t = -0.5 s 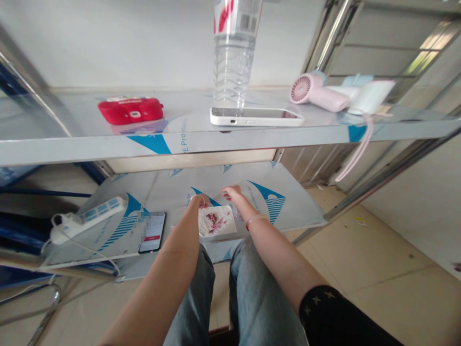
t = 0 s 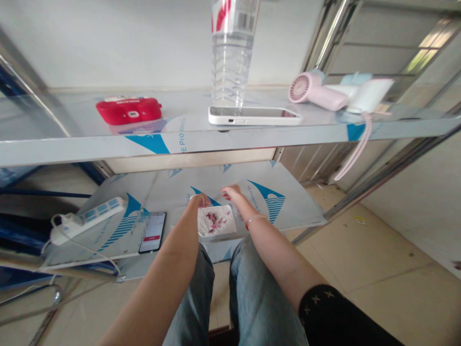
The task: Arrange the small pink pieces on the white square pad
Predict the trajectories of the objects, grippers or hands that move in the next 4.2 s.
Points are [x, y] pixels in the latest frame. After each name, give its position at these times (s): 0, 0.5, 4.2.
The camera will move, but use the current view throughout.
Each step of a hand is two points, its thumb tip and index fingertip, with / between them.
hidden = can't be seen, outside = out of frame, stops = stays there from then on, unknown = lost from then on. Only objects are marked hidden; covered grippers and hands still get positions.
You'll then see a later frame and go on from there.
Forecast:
right hand: [224, 194]/[224, 194] [215, 201]/[215, 200] [215, 198]/[216, 199]

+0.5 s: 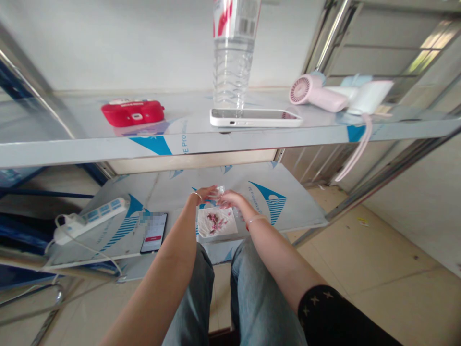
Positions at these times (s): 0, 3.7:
left hand: [217, 186]/[218, 193] [214, 199]/[214, 199]

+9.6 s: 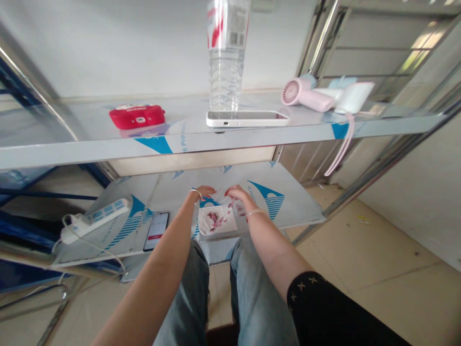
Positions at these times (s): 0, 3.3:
left hand: [214, 193]/[216, 192] [205, 192]/[204, 190]
right hand: [226, 196]/[225, 197] [206, 191]/[207, 195]

